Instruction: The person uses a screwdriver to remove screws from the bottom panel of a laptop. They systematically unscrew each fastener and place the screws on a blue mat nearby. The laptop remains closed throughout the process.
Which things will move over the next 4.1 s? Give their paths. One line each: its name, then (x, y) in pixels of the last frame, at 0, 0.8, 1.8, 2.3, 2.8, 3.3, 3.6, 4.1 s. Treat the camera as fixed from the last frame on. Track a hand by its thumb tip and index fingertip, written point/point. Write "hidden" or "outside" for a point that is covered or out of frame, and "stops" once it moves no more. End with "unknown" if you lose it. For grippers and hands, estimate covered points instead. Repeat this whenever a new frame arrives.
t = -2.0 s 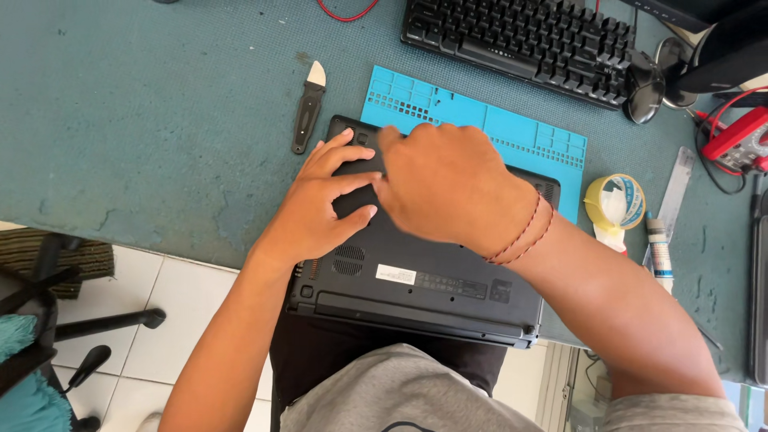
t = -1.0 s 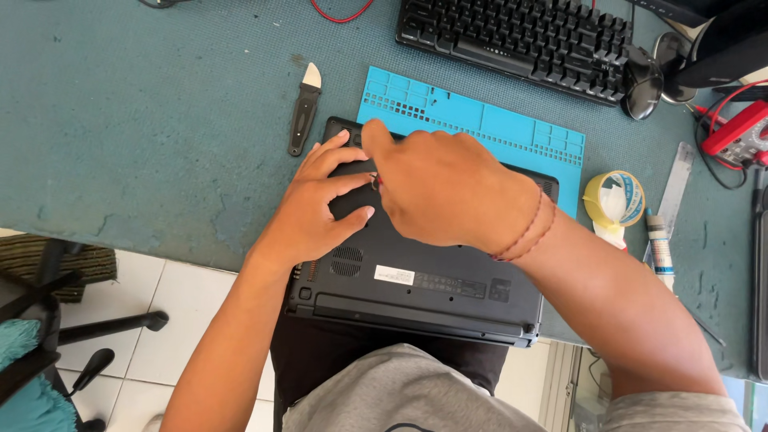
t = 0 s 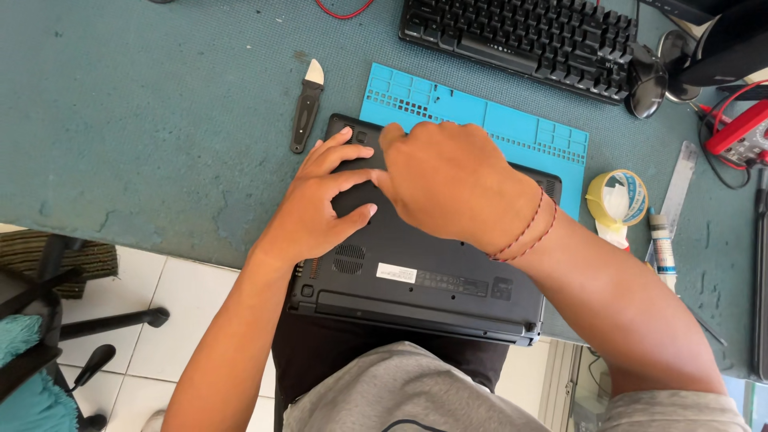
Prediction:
black and red screwdriver with brass-colored collar: hidden hidden hidden (385, 178) hidden hidden hidden (415, 181)
left hand: (371, 205)/(379, 179) (371, 204)/(380, 177) (372, 204)/(378, 179) (373, 201)/(378, 180) (375, 200)/(375, 169) (376, 198)/(373, 176) (375, 199)/(373, 177) (386, 206)/(388, 172)
right hand: (374, 178)/(411, 156) (384, 183)/(395, 156) (380, 166)/(417, 162) (380, 187)/(405, 160) (369, 175)/(400, 155) (375, 185)/(406, 163) (375, 180)/(409, 165) (395, 189)/(408, 176)

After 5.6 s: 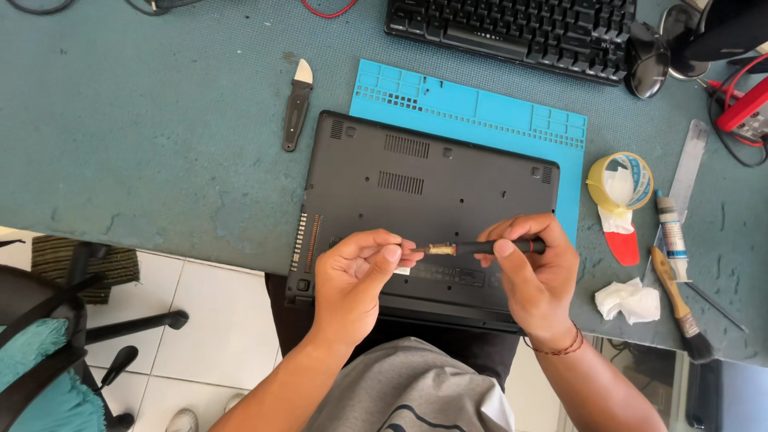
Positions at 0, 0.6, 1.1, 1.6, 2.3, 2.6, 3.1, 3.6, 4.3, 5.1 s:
black and red screwdriver with brass-colored collar: (475, 247) (469, 244) (462, 245) (404, 195) hidden hidden hidden hidden hidden hidden
left hand: (397, 250)/(400, 241) (400, 254)/(398, 242) (402, 254)/(399, 241) (338, 195)/(343, 177) (248, 211)/(309, 161) (251, 213)/(306, 165) (254, 188)/(297, 192) (256, 186)/(292, 191) (261, 184)/(271, 211) (264, 183)/(272, 211)
right hand: (501, 239)/(507, 242) (498, 236)/(500, 239) (489, 224)/(487, 251) (408, 196)/(409, 190) (301, 162)/(305, 152) (308, 173)/(303, 162) (277, 172)/(305, 153) (308, 164)/(319, 180) (315, 192)/(297, 174) (312, 189)/(291, 163)

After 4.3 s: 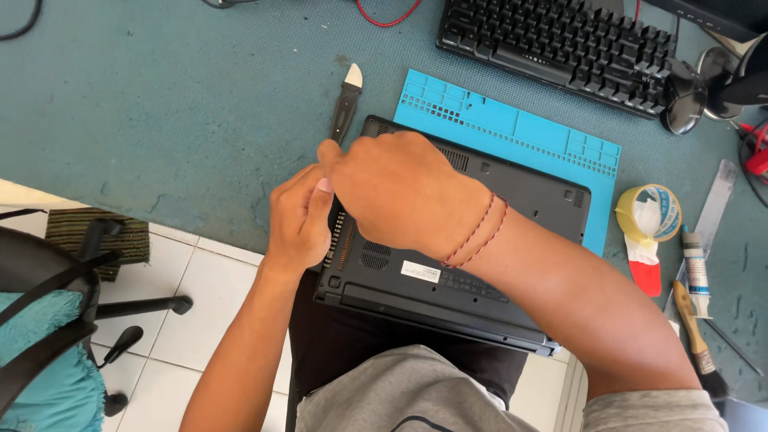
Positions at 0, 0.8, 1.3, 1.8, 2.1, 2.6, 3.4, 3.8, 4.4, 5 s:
left hand: (322, 180)/(323, 207) (325, 180)/(325, 207) (326, 180)/(325, 209) (326, 180)/(325, 209) (326, 179)/(349, 194) (329, 180)/(326, 210) (329, 179)/(328, 210) (330, 180)/(324, 209) (331, 181)/(330, 208) (328, 179)/(322, 213)
right hand: (368, 193)/(352, 175) (365, 190)/(349, 163) (370, 189)/(355, 173) (363, 179)/(358, 164) (367, 182)/(354, 166) (367, 181)/(361, 168) (361, 184)/(358, 174) (364, 189)/(354, 166) (371, 173)/(370, 198) (360, 183)/(352, 161)

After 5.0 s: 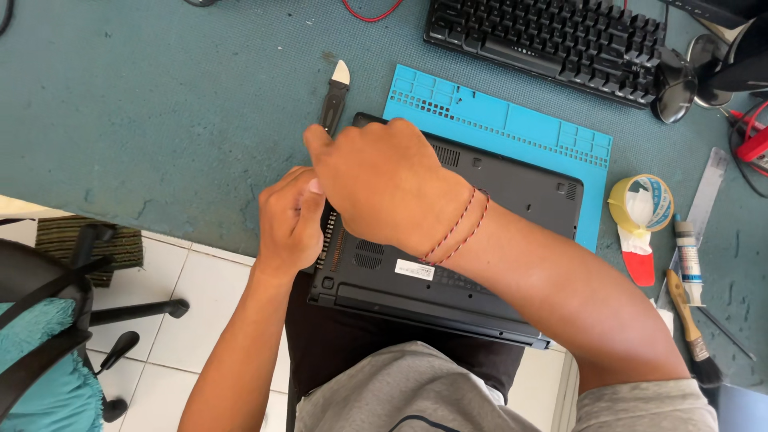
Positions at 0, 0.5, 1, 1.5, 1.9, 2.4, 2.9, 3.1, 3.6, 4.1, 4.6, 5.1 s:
black and red screwdriver with brass-colored collar: hidden hidden hidden hidden (428, 243) (446, 265) (461, 258) (463, 255) (463, 266) (440, 170) (377, 67) (370, 73)
left hand: (315, 180)/(310, 214) (317, 180)/(323, 206) (318, 181)/(319, 208) (335, 188)/(348, 183) (376, 234)/(384, 234) (388, 246)/(408, 254) (396, 233)/(400, 225) (400, 235)/(405, 230) (401, 243)/(405, 239) (382, 179)/(398, 175) (348, 99)/(368, 103) (351, 106)/(370, 100)
right hand: (348, 182)/(340, 161) (359, 183)/(348, 170) (349, 176)/(346, 172) (352, 184)/(355, 171) (424, 254)/(418, 237) (453, 273)/(457, 262) (480, 266)/(478, 257) (480, 265)/(479, 257) (481, 276)/(483, 267) (441, 160)/(454, 157) (373, 81)/(378, 68) (374, 79)/(376, 73)

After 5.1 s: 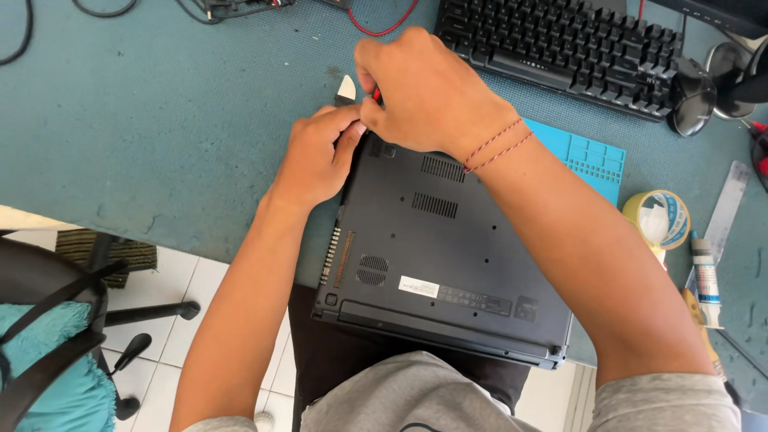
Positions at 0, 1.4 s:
left hand: (356, 125)/(376, 119) (363, 143)/(367, 135)
right hand: (380, 101)/(381, 94) (382, 121)/(381, 93)

